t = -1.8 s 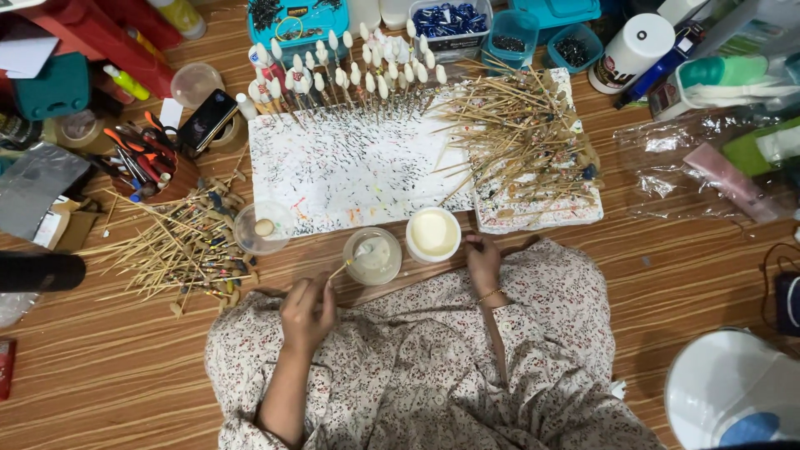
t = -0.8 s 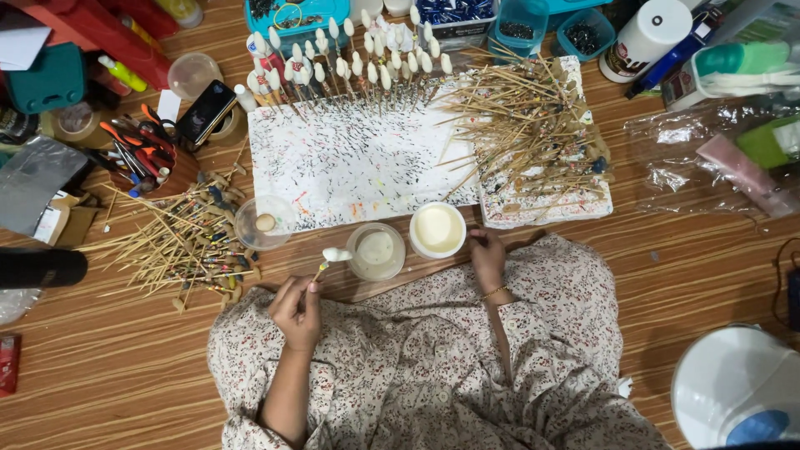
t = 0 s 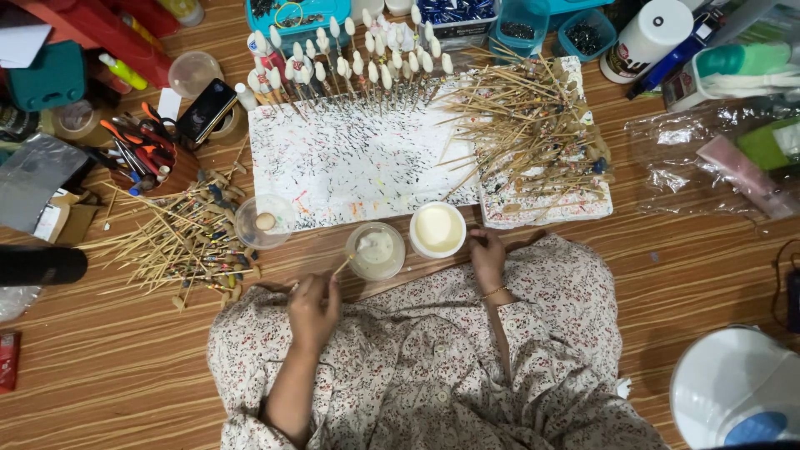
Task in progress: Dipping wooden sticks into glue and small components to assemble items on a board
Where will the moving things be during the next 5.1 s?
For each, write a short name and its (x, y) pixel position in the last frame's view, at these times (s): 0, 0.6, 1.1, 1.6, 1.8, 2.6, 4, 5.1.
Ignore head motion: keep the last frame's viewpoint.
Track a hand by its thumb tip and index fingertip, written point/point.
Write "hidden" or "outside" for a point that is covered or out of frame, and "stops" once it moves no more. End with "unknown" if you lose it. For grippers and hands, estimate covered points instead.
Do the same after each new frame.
wooden stick with oval bulb tip: hidden hidden hidden hidden (555, 181) (567, 179) (450, 236) (449, 238)
right hand: (469, 240)/(470, 233) (475, 240)/(475, 231) (528, 196)/(527, 195) (533, 178)/(537, 180) (537, 185)/(539, 185) (555, 168)/(555, 157) (409, 246)/(408, 247) (406, 247)/(403, 245)

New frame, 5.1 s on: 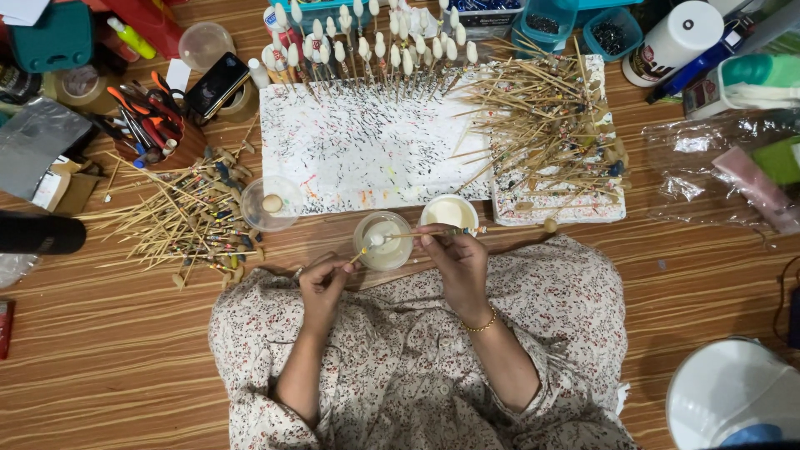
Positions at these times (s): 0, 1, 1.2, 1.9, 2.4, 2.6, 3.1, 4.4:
wooden stick with white-coated bulb and yellow band: (362, 252) (363, 251) (362, 251) (357, 245) (354, 246) (321, 205) (242, 80) (254, 71)
wooden stick with oval bulb tip: (470, 231) (469, 231) (469, 231) (503, 216) (540, 205) (542, 202) (568, 195) (569, 191)
left hand: (353, 264)/(356, 270) (353, 266)/(355, 271) (353, 265)/(355, 269) (343, 264)/(345, 266) (347, 264)/(346, 268) (315, 239)/(320, 235) (265, 98)/(263, 90) (267, 85)/(270, 80)
right hand: (425, 238)/(422, 236) (426, 239)/(424, 239) (426, 239)/(423, 239) (460, 217)/(458, 212) (507, 204)/(508, 200) (511, 201)/(512, 200) (532, 187)/(535, 188) (533, 188)/(534, 178)

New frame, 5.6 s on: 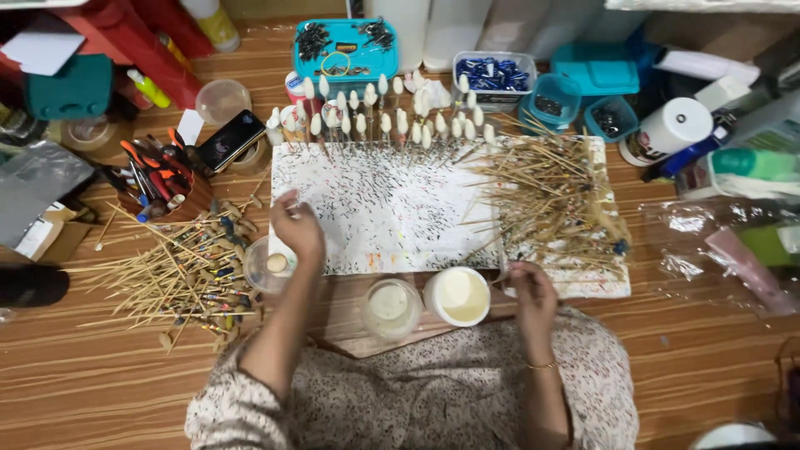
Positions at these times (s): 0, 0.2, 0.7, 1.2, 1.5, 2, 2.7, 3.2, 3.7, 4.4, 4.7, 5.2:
wooden stick with oval bulb tip: (531, 274) (490, 284) (497, 282) (518, 325) (511, 333) (455, 288) hidden hidden hidden hidden hidden hidden
left hand: (301, 206)/(294, 192) (430, 244)/(435, 231) (503, 293)/(498, 279) (491, 344)/(492, 330) (478, 353)/(488, 340) (432, 304)/(438, 295) (456, 273)/(459, 281) (457, 275)/(459, 283) (449, 271)/(455, 278) (458, 272)/(460, 277) stops
right hand: (511, 271)/(510, 268) (484, 276)/(480, 270) (485, 307)/(483, 305) (565, 307)/(545, 292) (557, 315)/(538, 300) (514, 296)/(515, 279) (509, 296)/(506, 285) stops

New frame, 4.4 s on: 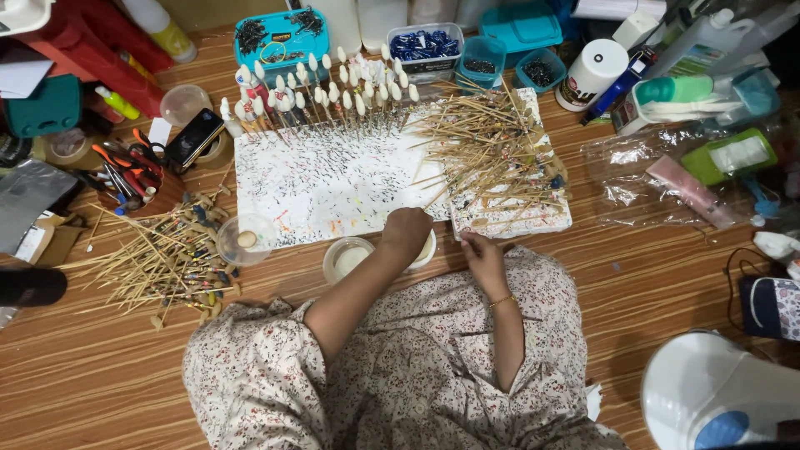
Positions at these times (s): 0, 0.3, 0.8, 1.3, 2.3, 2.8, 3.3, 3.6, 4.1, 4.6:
left hand: (410, 227)/(413, 232) (410, 226)/(413, 228) (409, 224)/(414, 226) (411, 223)/(414, 226) (392, 265)/(389, 246) (405, 230)/(408, 230) (407, 229)/(410, 232) (385, 252)/(385, 244) (365, 271)/(366, 265) (379, 276)/(377, 275)

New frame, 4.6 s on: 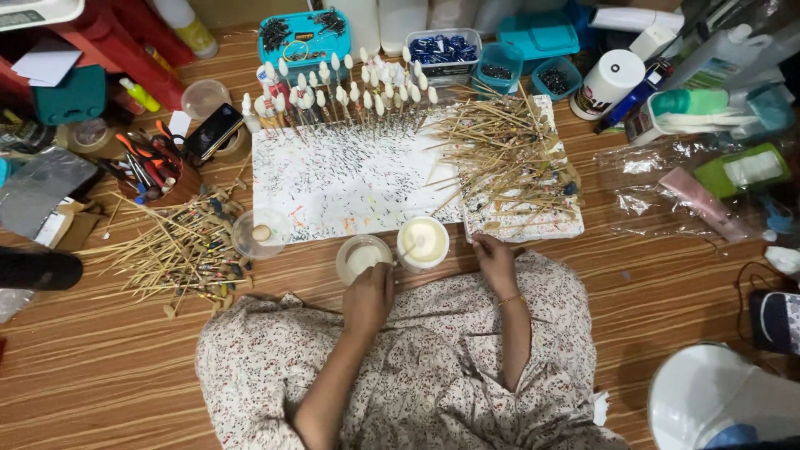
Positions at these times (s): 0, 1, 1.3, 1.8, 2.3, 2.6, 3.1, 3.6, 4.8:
wooden stick with oval bulb tip: (402, 254) (404, 252) (400, 245) (408, 248) (409, 247) (403, 255) (350, 255) hidden (350, 274)
left hand: (389, 274)/(387, 273) (389, 270)/(387, 267) (387, 265)/(385, 261) (389, 266)/(390, 258) (384, 268)/(388, 258) (373, 278)/(378, 276) (338, 257)/(334, 253) (360, 265)/(362, 267) (345, 287)/(339, 289)

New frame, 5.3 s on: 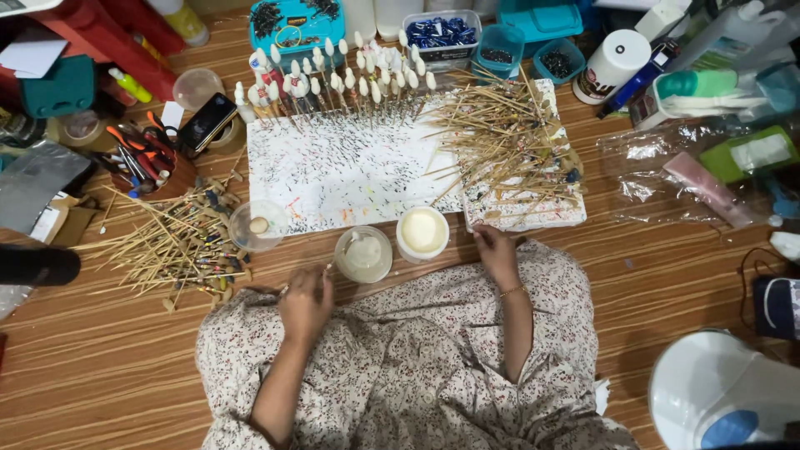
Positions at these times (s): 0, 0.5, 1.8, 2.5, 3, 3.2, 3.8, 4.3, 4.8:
wooden stick with oval bulb tip: (338, 256) (339, 259) (342, 264) (341, 259) (340, 262) (339, 261) (337, 270) (343, 277) (230, 179)
left hand: (326, 278)/(323, 271) (326, 280)/(324, 275) (334, 279)/(328, 284) (330, 278)/(326, 277) (331, 278)/(328, 269) (328, 279)/(331, 276) (340, 272)/(343, 261) (341, 269)/(343, 261) (249, 187)/(246, 183)

